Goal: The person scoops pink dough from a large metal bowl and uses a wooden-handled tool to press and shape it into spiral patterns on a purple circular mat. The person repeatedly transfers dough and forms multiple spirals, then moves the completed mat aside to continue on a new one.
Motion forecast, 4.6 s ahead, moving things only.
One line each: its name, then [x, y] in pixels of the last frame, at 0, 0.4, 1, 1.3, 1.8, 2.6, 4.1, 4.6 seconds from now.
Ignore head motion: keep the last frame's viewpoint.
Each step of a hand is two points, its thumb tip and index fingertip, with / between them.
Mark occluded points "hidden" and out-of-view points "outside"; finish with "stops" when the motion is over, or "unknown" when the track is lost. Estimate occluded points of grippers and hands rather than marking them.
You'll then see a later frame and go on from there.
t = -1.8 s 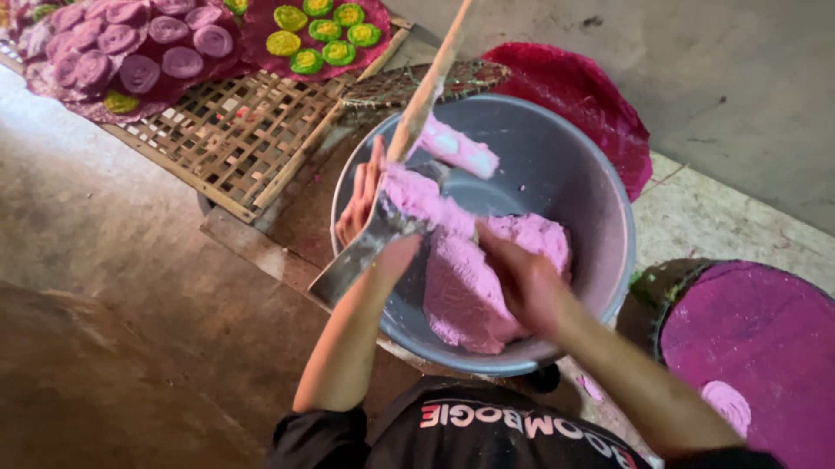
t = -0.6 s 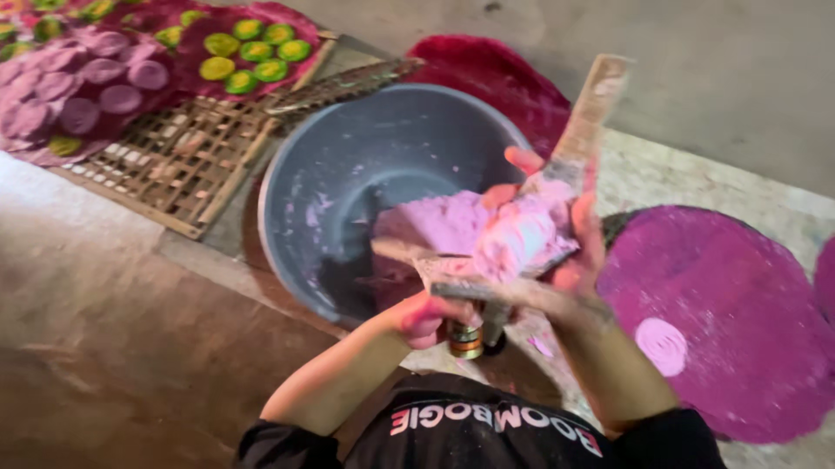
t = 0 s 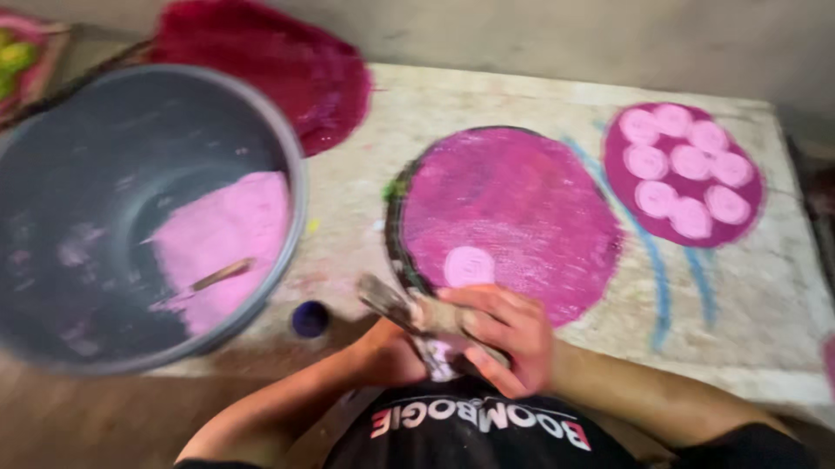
wooden dough press: [437, 332] [489, 278] [545, 233] [469, 253] [445, 237] [443, 217] [537, 227] [482, 210]
round woven tray with purple mat: [506, 228] [506, 228] [469, 226] stops
left hand: [456, 351]/[468, 335] [432, 295]/[450, 278] [375, 238]/[356, 217] [358, 181]/[416, 150] [352, 172]/[369, 166] [337, 150]/[358, 147] [380, 119]/[433, 129] [410, 219]/[420, 213]
right hand: [465, 353]/[459, 317] [560, 358]/[507, 336] [589, 292]/[530, 276] [541, 289]/[501, 315] [509, 256]/[491, 292] [503, 240]/[498, 281] [594, 254]/[573, 289] [539, 232]/[514, 262]

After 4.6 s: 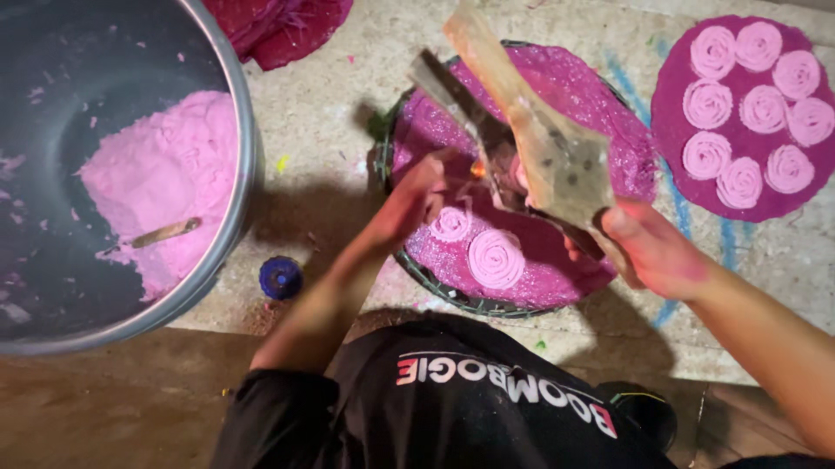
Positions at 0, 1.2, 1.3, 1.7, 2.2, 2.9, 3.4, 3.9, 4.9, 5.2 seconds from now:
wooden dough press: [541, 163] [487, 180] [476, 180] [456, 166] [465, 161] [470, 151] [482, 190] [510, 182] [498, 133] [460, 121]
left hand: [444, 163]/[457, 147] [348, 93]/[378, 91] [340, 97]/[368, 98] [314, 87]/[344, 90] [304, 76]/[340, 78] [304, 56]/[347, 60] [327, 104]/[370, 110] [334, 74]/[382, 73] [340, 25]/[382, 32] [293, 23]/[339, 32]
right hand: [618, 211]/[570, 232] [556, 194]/[541, 242] [537, 194]/[530, 240] [519, 192]/[515, 224] [529, 185]/[517, 206] [535, 176]/[527, 203] [561, 210]/[554, 258] [600, 213]/[577, 257] [567, 160]/[555, 196] [523, 146]/[519, 180]

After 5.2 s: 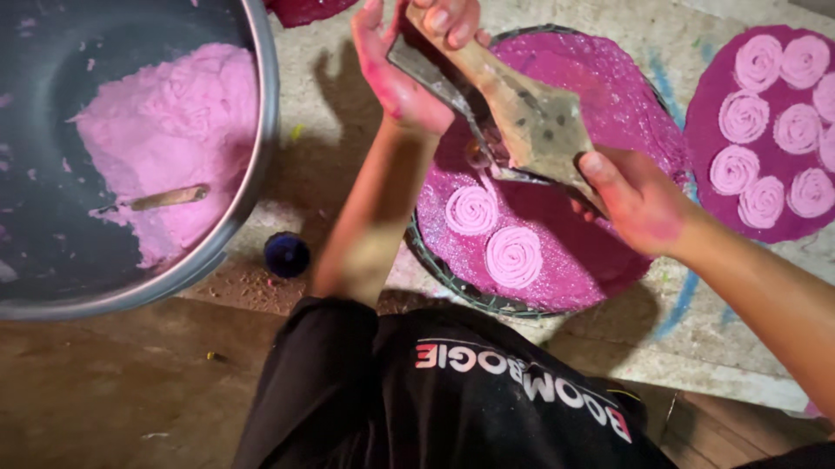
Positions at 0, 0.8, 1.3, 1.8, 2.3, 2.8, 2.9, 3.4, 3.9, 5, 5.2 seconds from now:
wooden dough press: [528, 124] [469, 186] [561, 202] [525, 150] [550, 227] [589, 200] [591, 190] [599, 167] [592, 171] [645, 195] [664, 208]
left hand: outside/[420, 13] [301, 72]/[351, 85] [439, 76]/[479, 85] outside [442, 62]/[485, 90] [511, 62]/[545, 72] [518, 56]/[551, 65] [521, 25]/[564, 38] [531, 166]/[554, 156] [483, 177]/[498, 168] [481, 179]/[496, 173]
right hand: [586, 155]/[568, 189] [537, 210]/[527, 256] [626, 226]/[603, 278] [599, 192]/[553, 245] [626, 258]/[574, 295] [644, 232]/[602, 269] [645, 224]/[607, 265] [645, 202]/[612, 233] [650, 211]/[612, 252] [693, 260]/[614, 234] [709, 274]/[625, 246]

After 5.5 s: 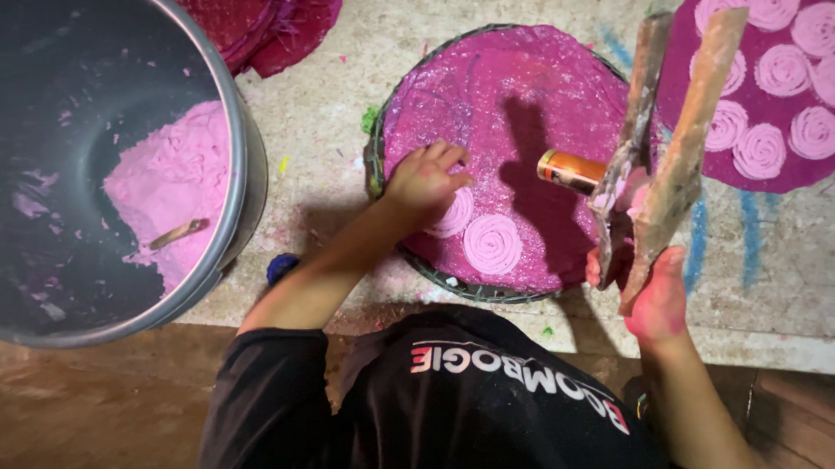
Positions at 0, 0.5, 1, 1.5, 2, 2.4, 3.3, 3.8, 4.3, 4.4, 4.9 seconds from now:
wooden dough press: [639, 189] [643, 191] [647, 172] [481, 195] [446, 166] [448, 166] [455, 137] [439, 186] [454, 125] [434, 123] [421, 187]
left hand: [450, 187]/[466, 184] [435, 184]/[453, 173] [387, 156]/[386, 129] [317, 98]/[382, 76] [315, 102]/[341, 116] [302, 101]/[335, 114] [301, 58]/[338, 77] [289, 111]/[325, 130] [309, 49]/[342, 65] [283, 45]/[320, 63] [274, 113]/[309, 133]
right hand: [688, 253]/[606, 231] [688, 254]/[609, 228] [691, 223]/[608, 223] [559, 194]/[539, 244] [491, 175]/[505, 198] [502, 173]/[513, 198] [508, 147]/[513, 166] [499, 191]/[513, 231] [511, 136]/[525, 160] [487, 132]/[502, 151] [481, 188]/[488, 216]

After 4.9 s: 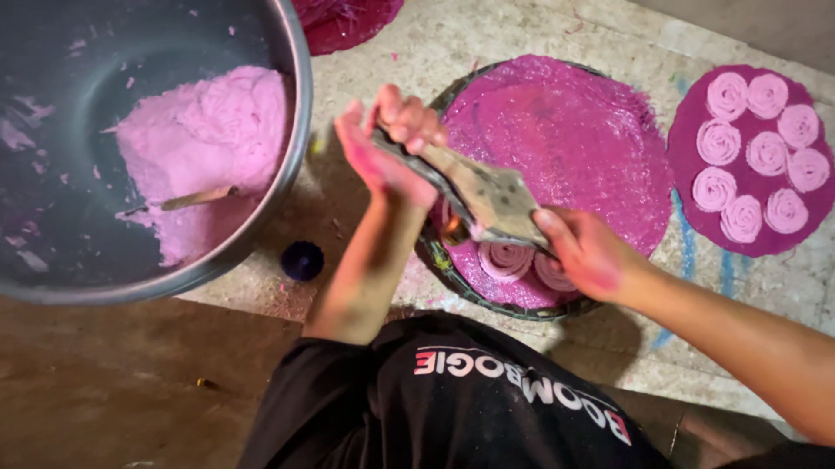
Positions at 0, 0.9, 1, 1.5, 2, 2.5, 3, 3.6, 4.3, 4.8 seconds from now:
wooden dough press: [485, 199] [578, 190] [578, 189] [585, 195] [605, 156] [610, 190] [641, 200] [763, 257] [741, 257] [549, 376]
left hand: [355, 98]/[386, 126] [458, 81]/[515, 84] [469, 116]/[512, 111] [514, 182]/[527, 170] [516, 194]/[527, 165] [506, 194]/[522, 161] [494, 148]/[508, 123] [298, 156]/[305, 111] [500, 189]/[532, 152] [590, 426]/[622, 386]
right hand: [541, 211]/[533, 237] [637, 215]/[635, 255] [638, 215]/[635, 252] [638, 221]/[630, 255] [643, 193]/[622, 217] [648, 234]/[605, 240] [676, 255]/[620, 247] [776, 323]/[703, 287] [750, 325]/[678, 288] [647, 440]/[685, 352]

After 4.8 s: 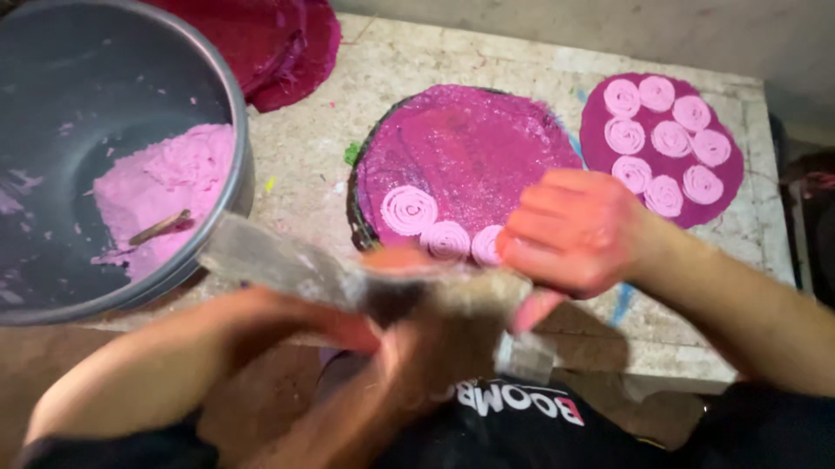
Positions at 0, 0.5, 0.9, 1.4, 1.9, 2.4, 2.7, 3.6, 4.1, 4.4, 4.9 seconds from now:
wooden dough press: [417, 300] [338, 410] [131, 248] [54, 265] [36, 273] [138, 242] [125, 252] [14, 198] outside [93, 175] [363, 263]
wooden-handled spatula: [157, 229] [157, 229] [186, 220] [215, 211] [260, 230] [145, 211] [112, 260] [130, 229] [169, 224] [179, 213] [179, 213]
left hand: [460, 338]/[483, 301] [268, 383]/[284, 399] [113, 322]/[143, 306] [93, 276]/[47, 245] [73, 279]/[31, 247] [163, 243]/[116, 203] [127, 241]/[137, 217] [62, 195]/outside [44, 174]/outside [137, 228]/[142, 193] [373, 285]/[380, 256]
right hand: [501, 336]/[512, 254] [429, 445]/[438, 387] [212, 124]/[169, 113] [266, 214]/[252, 207] [295, 231]/[270, 232] [182, 210]/[184, 202] [220, 243]/[195, 227] [204, 244]/[150, 217] [224, 229]/[192, 208] [186, 188]/[148, 140] [425, 299]/[407, 259]

